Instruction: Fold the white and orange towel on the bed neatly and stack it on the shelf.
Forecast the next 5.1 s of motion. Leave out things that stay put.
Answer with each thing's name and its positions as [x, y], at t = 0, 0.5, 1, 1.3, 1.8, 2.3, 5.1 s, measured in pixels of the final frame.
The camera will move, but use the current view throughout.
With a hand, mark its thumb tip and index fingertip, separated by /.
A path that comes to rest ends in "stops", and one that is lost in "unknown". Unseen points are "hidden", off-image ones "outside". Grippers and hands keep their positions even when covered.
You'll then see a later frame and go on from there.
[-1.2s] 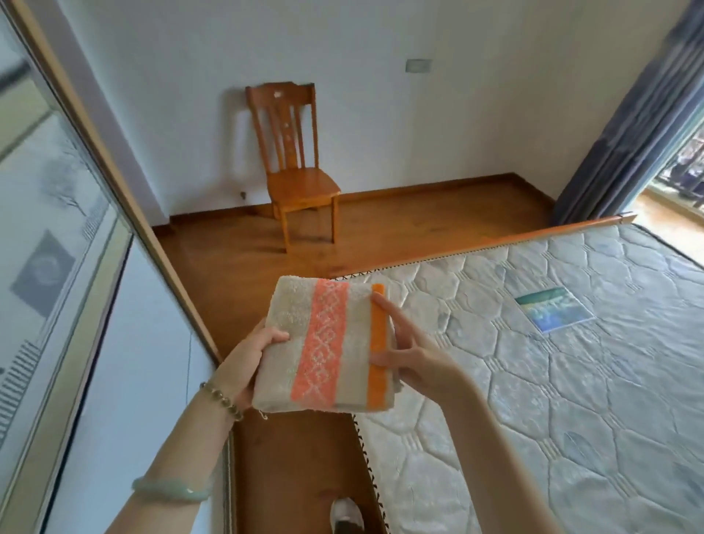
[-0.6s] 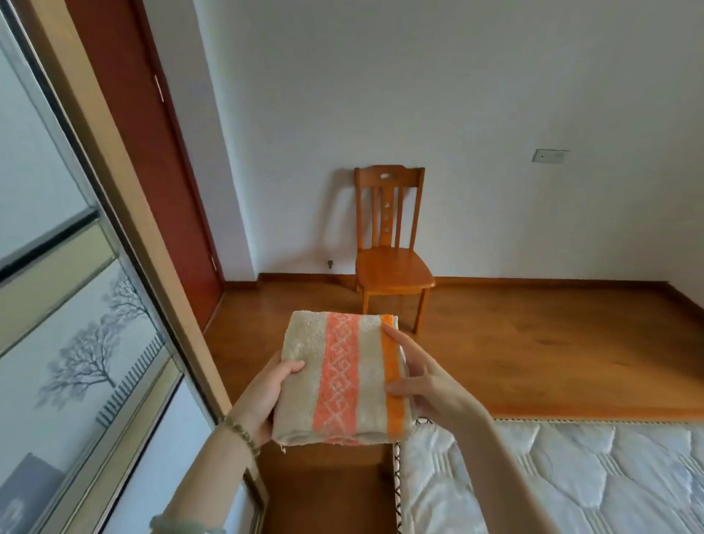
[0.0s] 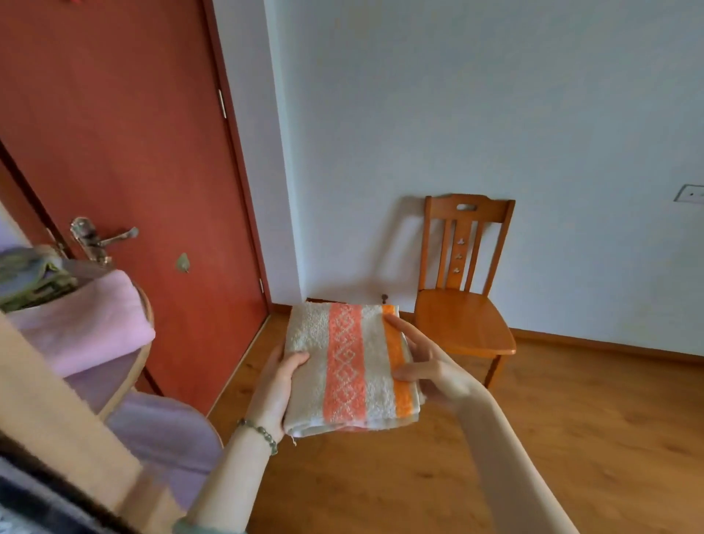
white and orange striped towel: [350, 368] [267, 268] [212, 238] [174, 241] [48, 294] [56, 317] outside
pink towel: [86, 325] [86, 325] [86, 325] [86, 325] [86, 325] [86, 325] [37, 256]
left hand: [308, 353]/[309, 342] [233, 266]/[225, 256] [179, 248]/[157, 247] [142, 249]/[118, 250] [11, 311]/[0, 329] [34, 325]/outside outside
right hand: [389, 378]/[381, 320] [302, 263]/[278, 234] [242, 220]/[198, 205] [204, 221]/[152, 209] [76, 256]/outside [51, 283]/outside outside

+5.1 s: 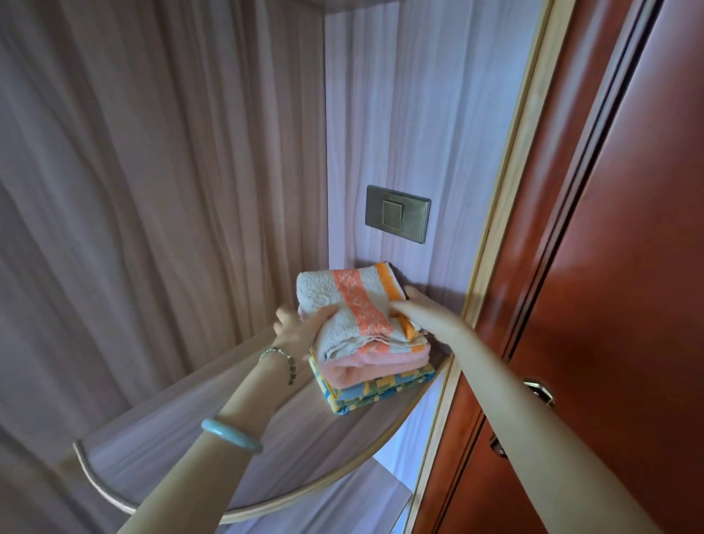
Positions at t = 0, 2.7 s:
white and orange striped towel: [356, 309] [328, 285]
pink towel: [372, 364] [339, 329]
blue and yellow patterned towel: [374, 389] [332, 351]
left hand: [342, 305]/[298, 308] [311, 279]/[287, 252]
right hand: [388, 311]/[386, 302] [377, 294]/[371, 262]

